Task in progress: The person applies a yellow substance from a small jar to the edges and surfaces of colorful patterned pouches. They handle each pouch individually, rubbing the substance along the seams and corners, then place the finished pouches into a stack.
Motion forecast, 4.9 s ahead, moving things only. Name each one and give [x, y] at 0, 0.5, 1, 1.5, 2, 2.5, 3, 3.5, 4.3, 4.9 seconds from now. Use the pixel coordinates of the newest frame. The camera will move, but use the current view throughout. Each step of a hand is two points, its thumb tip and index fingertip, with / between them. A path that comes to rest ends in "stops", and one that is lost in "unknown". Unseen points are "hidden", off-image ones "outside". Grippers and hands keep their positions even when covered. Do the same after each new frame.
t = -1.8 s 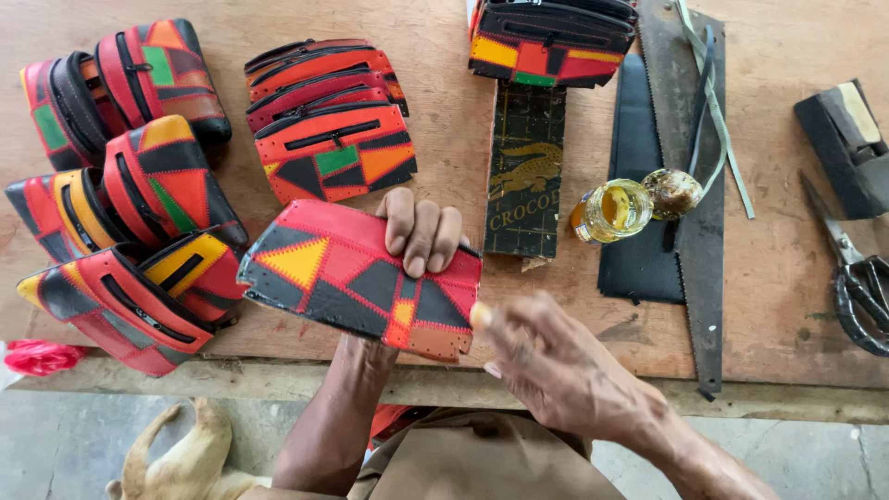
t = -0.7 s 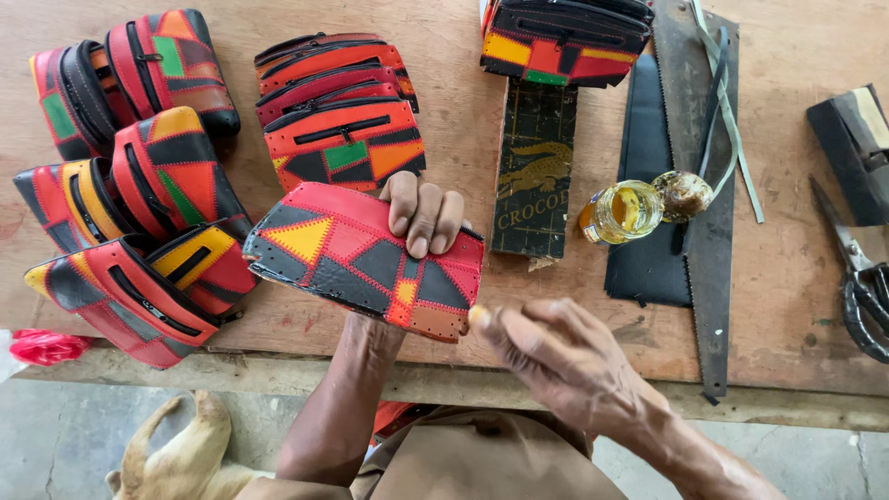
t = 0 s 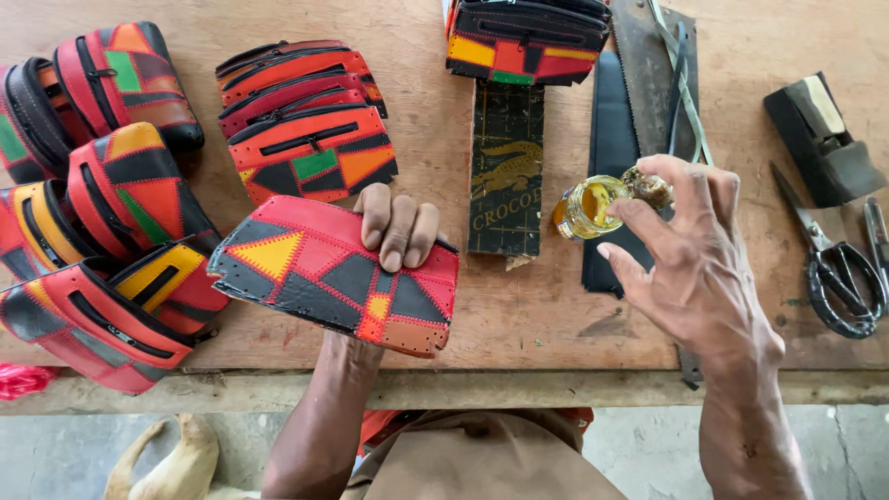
patchwork pouch with yellow triangle: [335, 275] [341, 279] [338, 280] [329, 273] [324, 267] [331, 198] [570, 69] [558, 64] [529, 62] [529, 62]
orange patchwork pouch with green patch: [314, 158] [314, 158] [314, 158] [314, 158] [314, 158] [314, 158] [314, 158] [314, 158] [314, 158] [361, 205]
left hand: [361, 203]/[366, 242] [365, 212]/[370, 247] [363, 219]/[366, 250] [352, 193]/[357, 239] [345, 178]/[351, 233] [334, 197]/[340, 185] [543, 45]/[560, 19] [542, 32]/[554, 21] [398, 75]/[377, 1] [376, 229]/[358, 131]
right hand: [609, 260]/[615, 214] [526, 377]/[517, 272] [500, 399]/[468, 302] [481, 418]/[451, 336] [462, 388]/[444, 320] [476, 395]/[454, 341] [508, 387]/[493, 343] [523, 383]/[506, 341] [536, 372]/[520, 328] [565, 344]/[560, 291]

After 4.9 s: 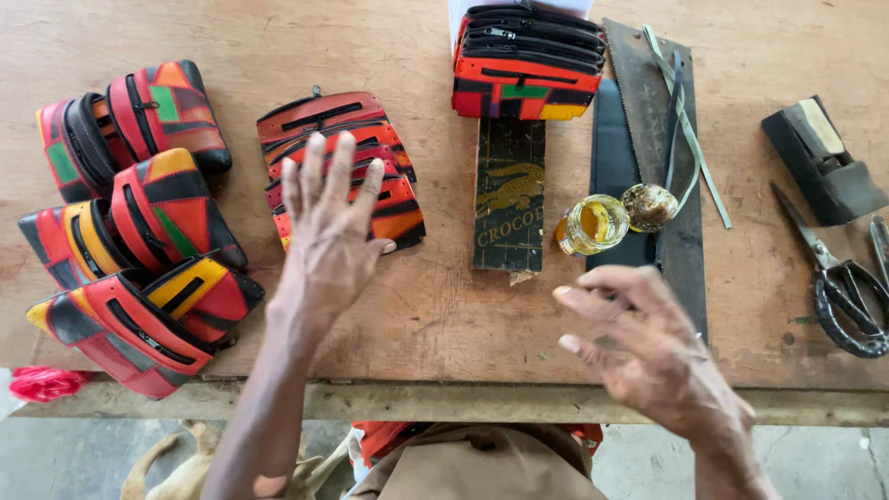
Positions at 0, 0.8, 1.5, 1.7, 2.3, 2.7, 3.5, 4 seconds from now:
orange patchwork pouch with green patch: [372, 219] [382, 267] [402, 292] [427, 289] [468, 287] [448, 283] [478, 322] [466, 290]
left hand: [388, 244]/[371, 156] [373, 243]/[365, 229] [371, 272]/[388, 247] [407, 274]/[411, 248] [512, 327]/[465, 223] [490, 306]/[445, 214] [495, 328]/[509, 288] [461, 303]/[482, 256]
right hand: [564, 347]/[558, 296] [608, 280]/[613, 231] [622, 316]/[732, 214] [538, 320]/[587, 224] [506, 314]/[558, 226] [511, 337]/[521, 277] [517, 288]/[573, 204] [515, 362]/[530, 257]

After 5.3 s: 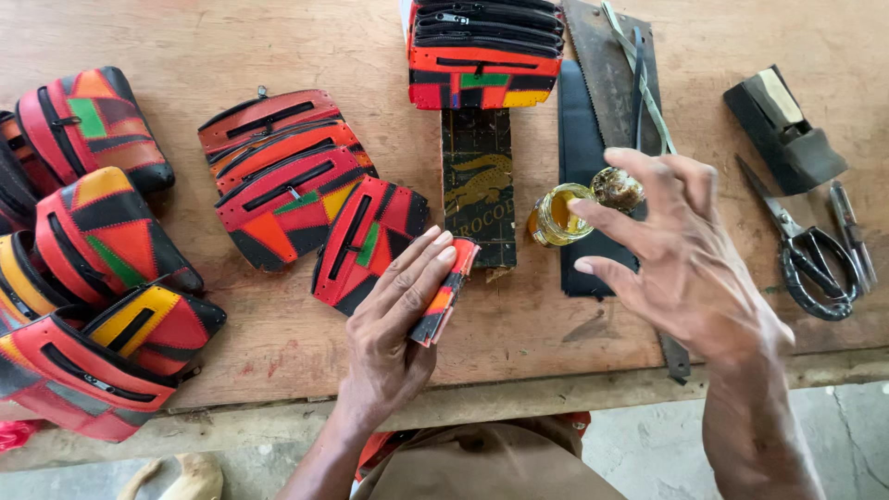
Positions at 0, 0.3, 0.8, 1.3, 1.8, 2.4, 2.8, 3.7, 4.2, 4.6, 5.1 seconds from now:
orange patchwork pouch with green patch: [442, 292] [444, 284] [445, 287] [444, 292] [444, 286] [438, 279] [440, 277] [438, 255] [464, 252] [454, 265] [455, 255]
left hand: [439, 301]/[452, 251] [449, 289]/[452, 241] [448, 300]/[462, 249] [445, 309]/[465, 255] [433, 296]/[441, 237] [424, 294]/[436, 232] [427, 291]/[437, 231] [431, 284]/[417, 213] [447, 288]/[451, 220] [454, 272]/[448, 234] [469, 279]/[458, 260]
right hand: [589, 279]/[589, 224] [568, 265]/[564, 219] [636, 320]/[700, 224] [493, 376]/[499, 249] [483, 338]/[463, 296] [485, 331]/[448, 319] [506, 335]/[466, 321] [461, 342]/[440, 298] [503, 346]/[508, 275] [488, 346]/[499, 266] [484, 342]/[516, 261]

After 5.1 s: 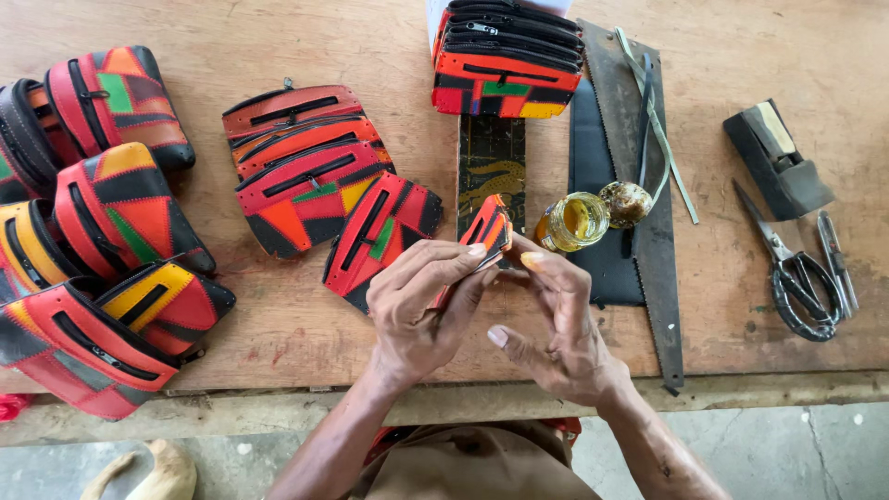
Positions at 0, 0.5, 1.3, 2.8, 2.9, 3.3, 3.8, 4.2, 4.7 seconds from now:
orange patchwork pouch with green patch: [475, 247] [479, 245] [477, 320] [476, 274] [472, 275] [473, 267] [446, 259] [444, 257] [440, 248]
left hand: [486, 271]/[478, 251] [488, 276]/[480, 264] [486, 329]/[485, 310] [444, 306]/[495, 242] [447, 304]/[498, 242] [440, 290]/[486, 230] [454, 295]/[503, 248] [456, 295]/[496, 242] [451, 286]/[488, 229]
right hand: [494, 334]/[532, 255] [491, 364]/[512, 258] [564, 309]/[527, 313] [534, 366]/[547, 250] [527, 363]/[538, 257] [516, 352]/[488, 326] [543, 325]/[547, 269] [531, 347]/[517, 303] [534, 322]/[526, 271]

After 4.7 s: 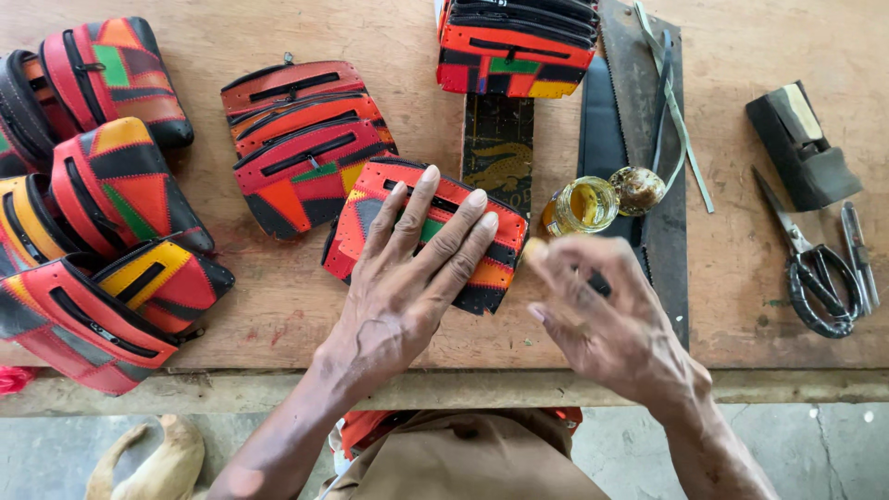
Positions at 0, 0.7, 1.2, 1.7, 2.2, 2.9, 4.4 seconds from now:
orange patchwork pouch with green patch: [438, 236] [428, 231] [446, 238] [418, 312] [414, 334] [413, 337] [406, 321]
left hand: [448, 276]/[490, 218] [443, 270]/[483, 209] [431, 271]/[473, 213] [452, 297]/[456, 281] [463, 335]/[477, 316] [461, 337]/[471, 326] [447, 312]/[468, 294]
right hand: [534, 315]/[528, 263] [526, 327]/[500, 296] [556, 306]/[555, 271] [589, 257]/[625, 221] [515, 361]/[494, 281] [536, 317]/[498, 288] [524, 335]/[498, 314]

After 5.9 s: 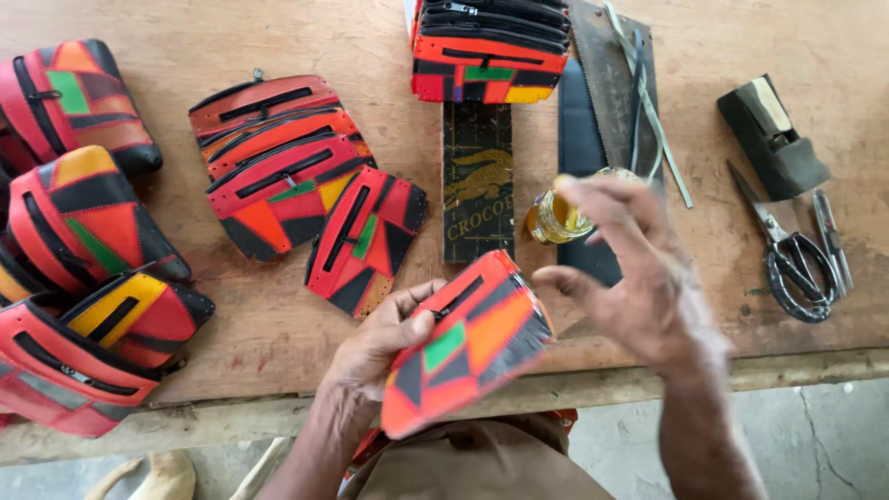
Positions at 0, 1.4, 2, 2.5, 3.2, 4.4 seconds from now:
orange patchwork pouch with green patch: [465, 343] [456, 293] [450, 292] [443, 286] [445, 298] [436, 260]
left hand: [425, 315]/[474, 283] [446, 302]/[461, 279] [439, 302]/[455, 273] [434, 298]/[449, 264] [439, 309]/[446, 225] [430, 290]/[426, 239]
right hand: [533, 285]/[561, 185] [505, 351]/[532, 216] [500, 344]/[496, 274] [511, 319]/[503, 272] [485, 314]/[506, 230] [626, 253]/[667, 200]

